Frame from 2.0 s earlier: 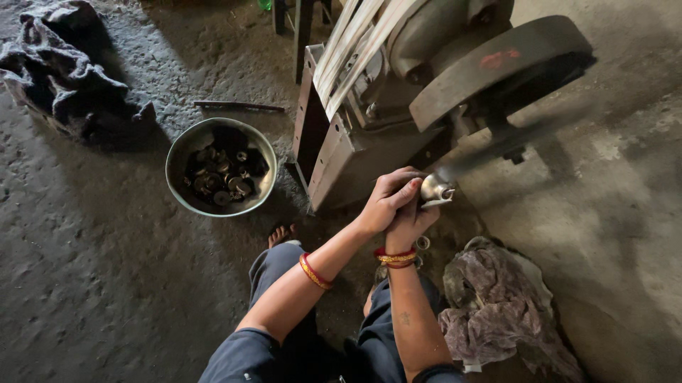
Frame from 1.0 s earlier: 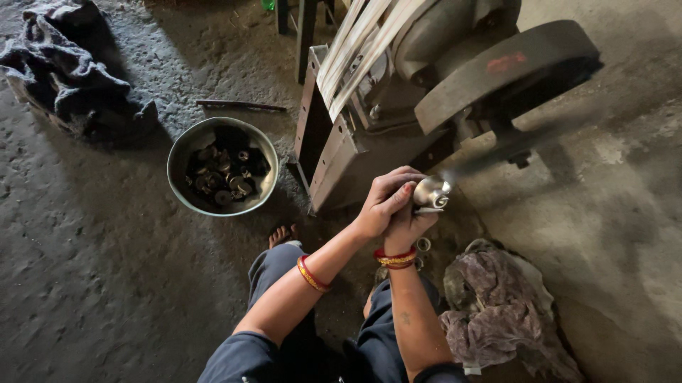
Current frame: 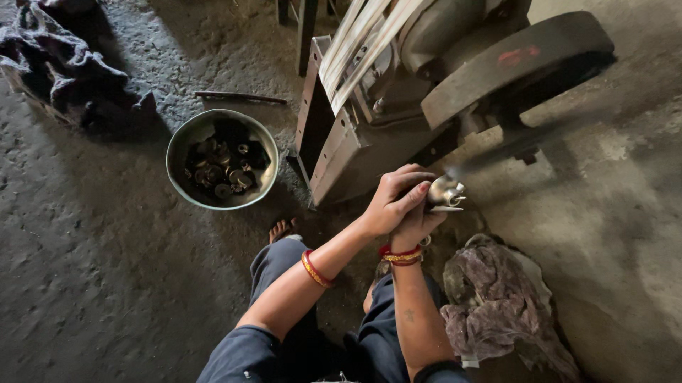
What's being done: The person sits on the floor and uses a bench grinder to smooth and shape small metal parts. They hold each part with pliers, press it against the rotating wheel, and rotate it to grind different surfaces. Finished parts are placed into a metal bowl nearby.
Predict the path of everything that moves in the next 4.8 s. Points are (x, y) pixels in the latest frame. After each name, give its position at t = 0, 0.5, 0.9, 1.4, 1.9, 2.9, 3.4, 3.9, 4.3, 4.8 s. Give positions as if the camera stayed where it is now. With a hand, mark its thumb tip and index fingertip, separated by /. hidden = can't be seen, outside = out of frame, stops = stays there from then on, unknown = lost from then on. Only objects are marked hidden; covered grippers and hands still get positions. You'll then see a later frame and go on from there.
bell-shaped brass part: (445, 193) (451, 189) (448, 189) (450, 186) (436, 193) (449, 189) (434, 192) (416, 206) (403, 193) (383, 181)
red-handled pliers: (437, 210) (444, 205) (440, 204) (444, 203) (428, 211) (443, 206) (435, 211) (416, 226) (400, 222) (390, 228)
left hand: (426, 187)/(435, 178) (430, 183)/(436, 178) (426, 184)/(432, 177) (429, 182)/(434, 176) (416, 187)/(430, 184) (427, 189)/(431, 180) (424, 198)/(429, 185) (405, 206)/(421, 183) (402, 208)/(400, 161) (375, 184)/(380, 171)
right hand: (439, 199)/(434, 183) (430, 186)/(434, 189) (424, 187)/(422, 185) (430, 184)/(425, 184) (417, 189)/(414, 187) (429, 188)/(421, 192) (415, 202)/(417, 191) (393, 233)/(391, 233) (382, 221)/(382, 211) (381, 226)/(370, 228)

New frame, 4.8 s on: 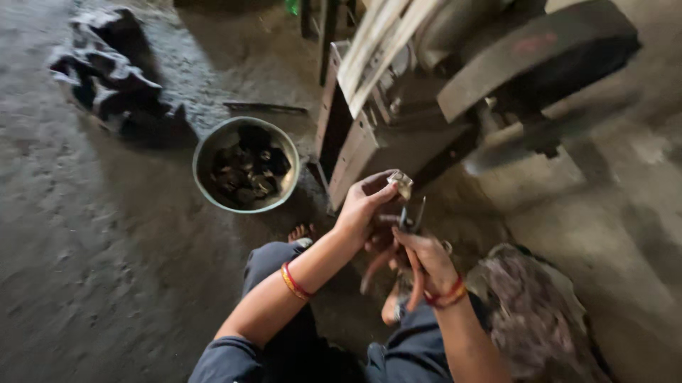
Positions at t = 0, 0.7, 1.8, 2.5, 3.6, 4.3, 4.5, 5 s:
bell-shaped brass part: (401, 184) (370, 176) (424, 206) (430, 186) (433, 185) (425, 190) (428, 183) (435, 178)
red-handled pliers: (407, 231) (377, 331) (428, 233) hidden hidden hidden hidden hidden
left hand: (392, 186)/(398, 175) (383, 171)/(380, 166) (426, 243)/(418, 196) (435, 206)/(440, 180) (437, 210)/(444, 172) (432, 184)/(445, 179) (435, 188)/(442, 173) (437, 183)/(441, 169)
right hand: (398, 228)/(387, 230) (382, 331)/(368, 329) (417, 241)/(428, 225) (420, 190)/(420, 184) (421, 190)/(418, 182) (400, 199)/(407, 188) (405, 195)/(409, 183) (410, 192)/(412, 179)

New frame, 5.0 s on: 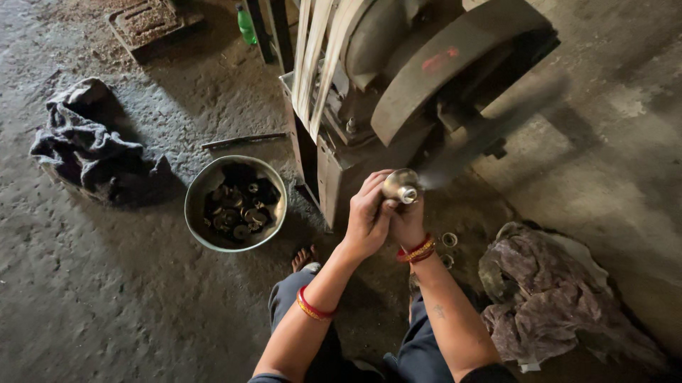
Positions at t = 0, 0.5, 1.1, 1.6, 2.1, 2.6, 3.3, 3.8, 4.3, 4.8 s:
bell-shaped brass part: (402, 186) (401, 181) (402, 185) (405, 178) (406, 175) (404, 171) (404, 182) stops
left hand: (396, 199)/(400, 180) (393, 191)/(395, 175) (392, 196)/(395, 177) (395, 187)/(396, 175) (396, 183)/(396, 175) (394, 179)/(397, 174) (388, 196)/(392, 181) (393, 204)/(395, 187) (390, 205)/(397, 185) (387, 200)/(396, 184)
right hand: (385, 203)/(386, 188) (382, 194)/(385, 182) (380, 196)/(385, 182) (388, 187)/(388, 179) (387, 187)/(385, 179) (385, 183)/(386, 179) (386, 197)/(389, 179) stops

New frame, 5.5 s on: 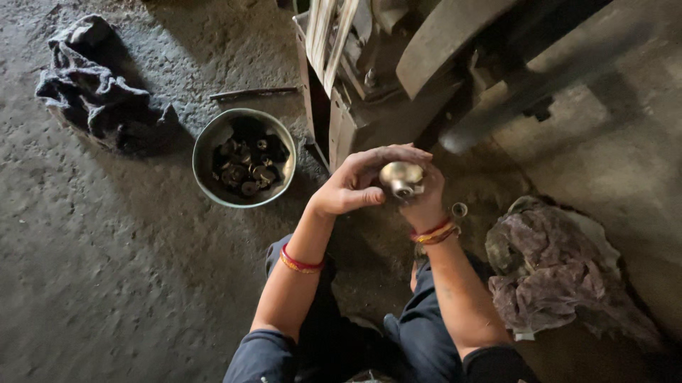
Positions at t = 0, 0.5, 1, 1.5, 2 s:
bell-shaped brass part: (402, 179) (411, 146) (421, 142) (415, 160) (374, 187)
red-handled pliers: hidden (401, 173) (407, 169) (406, 188) (401, 204)
left hand: (382, 199)/(414, 160) (394, 156)/(410, 119) (407, 142)/(418, 113) (405, 168)/(425, 151) (418, 209)/(426, 216)
right hand: (392, 173)/(400, 151) (393, 161)/(403, 148) (391, 165)/(404, 147) (393, 198)/(412, 182) (387, 236)/(411, 202)

